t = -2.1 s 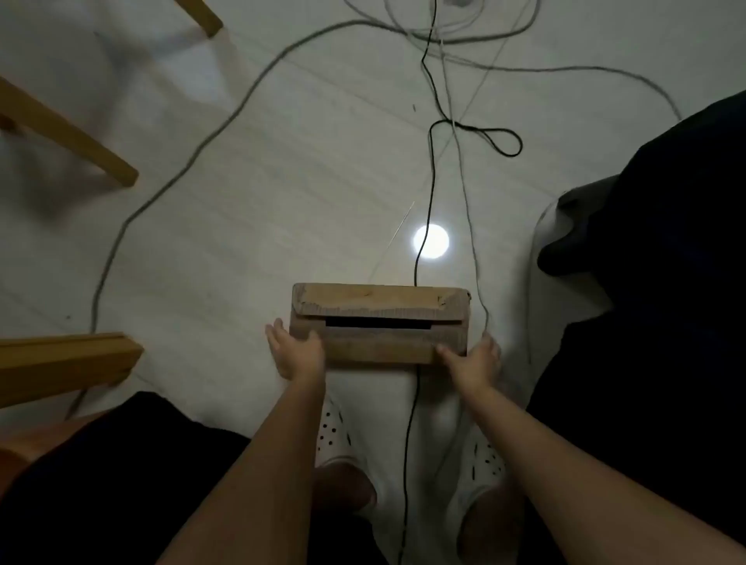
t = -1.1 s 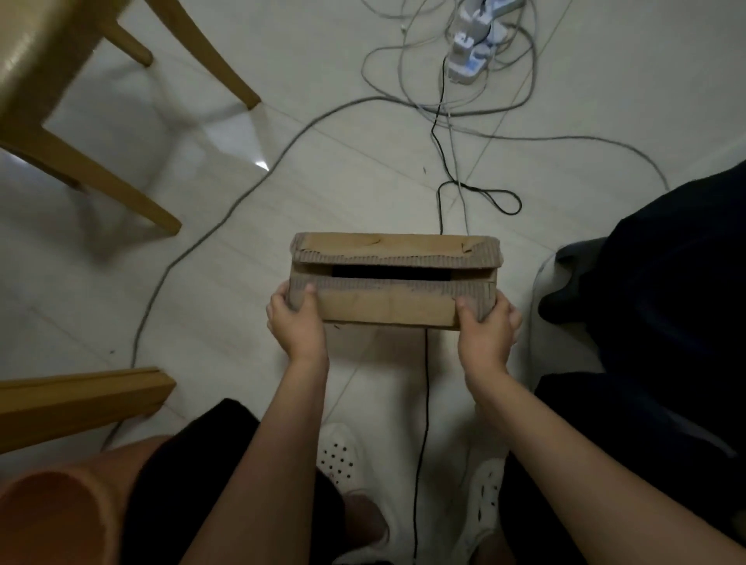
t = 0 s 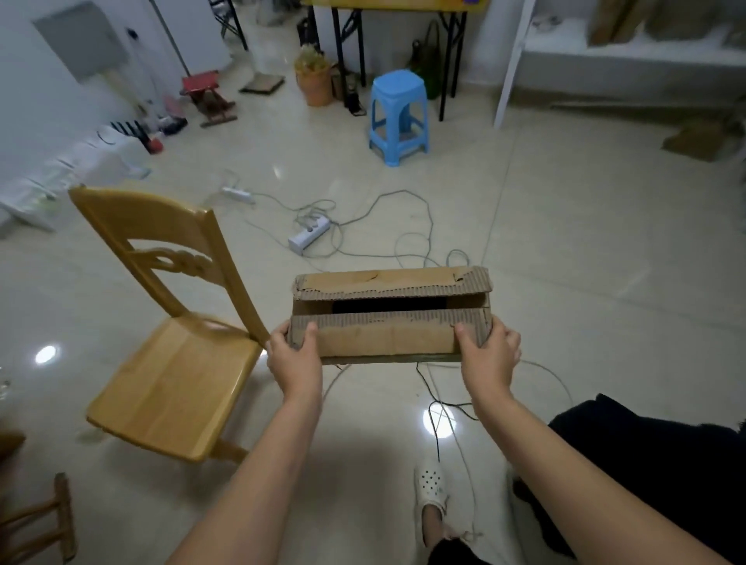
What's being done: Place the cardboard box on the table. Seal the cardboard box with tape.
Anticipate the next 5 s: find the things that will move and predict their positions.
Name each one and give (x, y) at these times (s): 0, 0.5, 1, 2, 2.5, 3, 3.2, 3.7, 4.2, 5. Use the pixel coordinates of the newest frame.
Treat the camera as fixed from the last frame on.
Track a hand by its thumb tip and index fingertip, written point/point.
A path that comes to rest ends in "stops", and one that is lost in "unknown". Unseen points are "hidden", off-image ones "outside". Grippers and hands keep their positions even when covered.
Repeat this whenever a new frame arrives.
long brown cardboard box: (390, 315) (428, 173) (400, 81) outside outside outside outside outside outside outside
left hand: (308, 322)/(294, 319) (354, 188)/(343, 189) (355, 100)/(347, 103) (389, 3)/(383, 5) outside outside outside outside outside outside
right hand: (463, 322)/(491, 313) (481, 197)/(503, 197) (446, 102)/(468, 107) (452, 6)/(464, 13) outside outside outside outside outside outside

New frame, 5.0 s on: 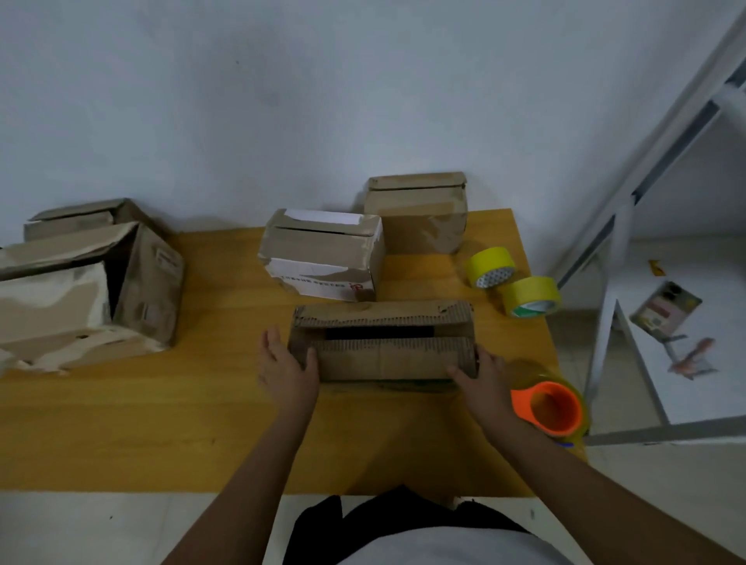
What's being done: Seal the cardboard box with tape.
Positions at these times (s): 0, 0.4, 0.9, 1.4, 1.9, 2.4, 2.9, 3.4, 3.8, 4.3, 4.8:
long brown cardboard box: (382, 345) (383, 348) (383, 345) (381, 328) (383, 330) (383, 335) stops
orange and blue tape dispenser: (548, 409) (548, 409) (535, 405) (534, 402) (530, 400) (442, 307) (382, 301) stops
left hand: (313, 347)/(276, 329) (406, 377)/(386, 324) (403, 370)/(388, 321) (398, 358)/(389, 317) (401, 359)/(391, 317) (375, 344)/(384, 306) (347, 330)/(349, 304) (338, 321)/(347, 305) (332, 291)/(346, 300) (349, 301)/(357, 304) (319, 288)/(321, 289)
right hand: (448, 363)/(471, 346) (454, 364)/(474, 341) (498, 409)/(517, 387) (526, 428)/(536, 395) (551, 405)/(549, 387) (463, 301)/(451, 286) (386, 285)/(381, 276) (381, 288)/(375, 281) (379, 283)/(377, 279) (390, 285)/(381, 279) (383, 282)/(379, 276)

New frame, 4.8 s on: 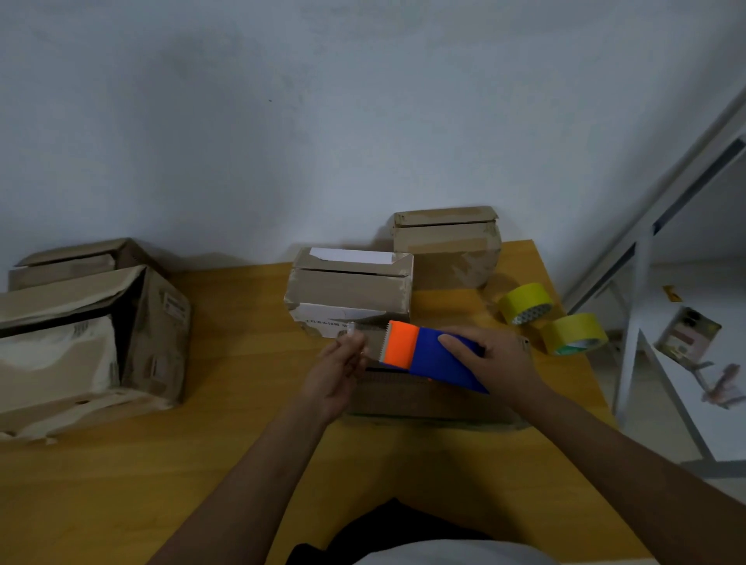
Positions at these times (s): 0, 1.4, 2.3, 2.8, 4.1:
orange and blue tape dispenser: (438, 355) (423, 360) (420, 363) (432, 363) (431, 364)
left hand: (364, 338)/(365, 338) (310, 351)/(311, 357) (300, 347)/(306, 354) (304, 357)/(309, 364) (370, 418)/(342, 338)
right hand: (445, 334)/(433, 325) (404, 337)/(409, 329) (396, 339)/(407, 332) (404, 341)/(425, 340) (399, 338)/(426, 343)

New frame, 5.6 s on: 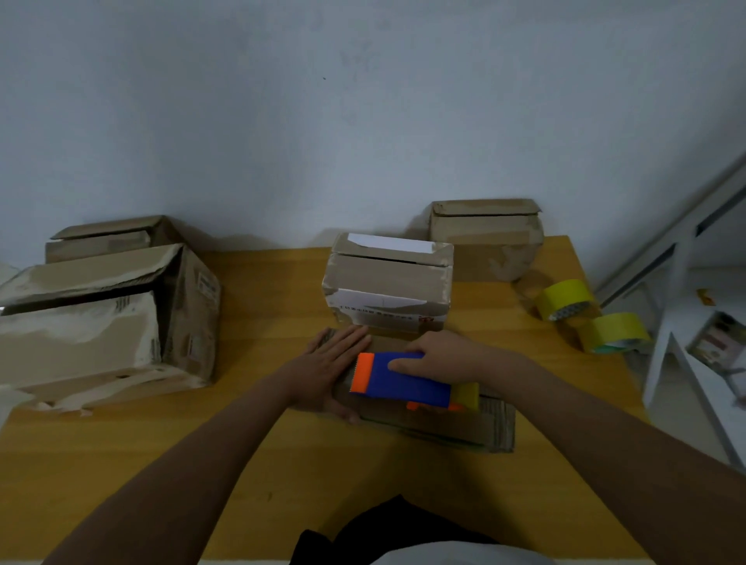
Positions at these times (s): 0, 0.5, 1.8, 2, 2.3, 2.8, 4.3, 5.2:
long brown cardboard box: (414, 394) (415, 390) (421, 388) (418, 385) (415, 383) (424, 383) (428, 385) (418, 384)
orange and blue tape dispenser: (410, 380) (479, 384) (532, 401) (531, 399) (530, 398) (543, 405) (565, 420) (555, 411)
left hand: (360, 418)/(369, 334) (364, 418)/(371, 332) (416, 427)/(407, 340) (444, 436)/(440, 345) (476, 437)/(467, 351) (480, 437)/(468, 350) (533, 421)/(490, 349) (529, 413)/(491, 345)
right hand: (386, 361)/(403, 365) (456, 370)/(479, 378) (511, 394)/(519, 389) (512, 389)/(518, 386) (513, 388)/(517, 388) (536, 396)/(532, 394) (543, 403)/(566, 412) (536, 388)/(562, 392)

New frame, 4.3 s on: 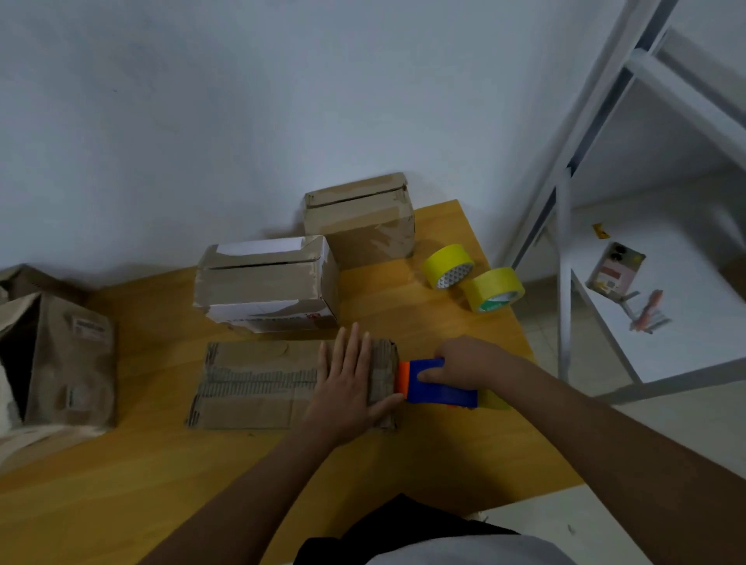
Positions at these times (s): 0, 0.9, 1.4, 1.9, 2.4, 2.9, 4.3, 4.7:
long brown cardboard box: (294, 384) (290, 385) (290, 385) (280, 382) (265, 394) (224, 392) (208, 354) (208, 354)
orange and blue tape dispenser: (445, 383) (430, 378) (428, 384) (463, 344) (456, 383) (443, 391) (444, 384) (423, 384)
left hand: (403, 395)/(364, 332) (399, 388)/(364, 327) (398, 389)/(366, 328) (378, 408)/(363, 337) (347, 438)/(308, 370) (287, 459)/(275, 385) (324, 413)/(342, 403) (328, 413)/(344, 407)
right hand: (415, 374)/(443, 376) (405, 362)/(427, 361) (409, 372)/(419, 381) (438, 345)/(459, 320) (414, 402)/(401, 395) (343, 439)/(335, 423) (435, 411)/(455, 384) (427, 399)/(437, 374)

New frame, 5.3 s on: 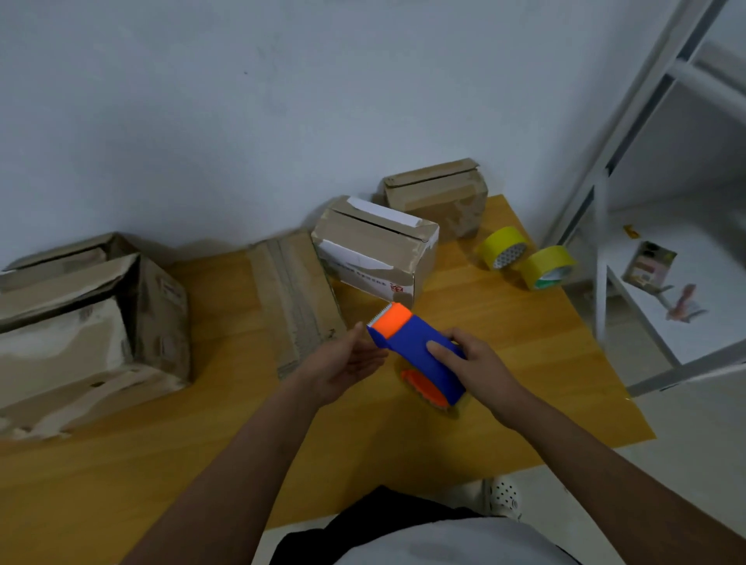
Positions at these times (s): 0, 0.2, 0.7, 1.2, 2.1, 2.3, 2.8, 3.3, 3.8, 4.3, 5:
orange and blue tape dispenser: (420, 354) (407, 356) (399, 367) (396, 361) (399, 334) (412, 326) (415, 320) (417, 319) (418, 323) (422, 323) (424, 326)
left hand: (362, 324)/(381, 348) (358, 321)/(367, 339) (343, 347)/(348, 349) (266, 330)/(269, 338) (246, 367)/(249, 377) (234, 376)/(234, 385) (268, 370)/(243, 387) (275, 369)/(253, 390) (289, 355)/(267, 333) (339, 377)/(344, 347) (342, 376)/(349, 347)
right hand: (428, 340)/(426, 344) (417, 342)/(412, 341) (394, 350)/(397, 340) (384, 349)/(401, 353) (376, 315)/(391, 311) (386, 310)/(404, 306) (387, 304)/(407, 299) (393, 305)/(407, 296) (396, 307)/(412, 304) (402, 311)/(411, 304) (403, 317)/(426, 307)

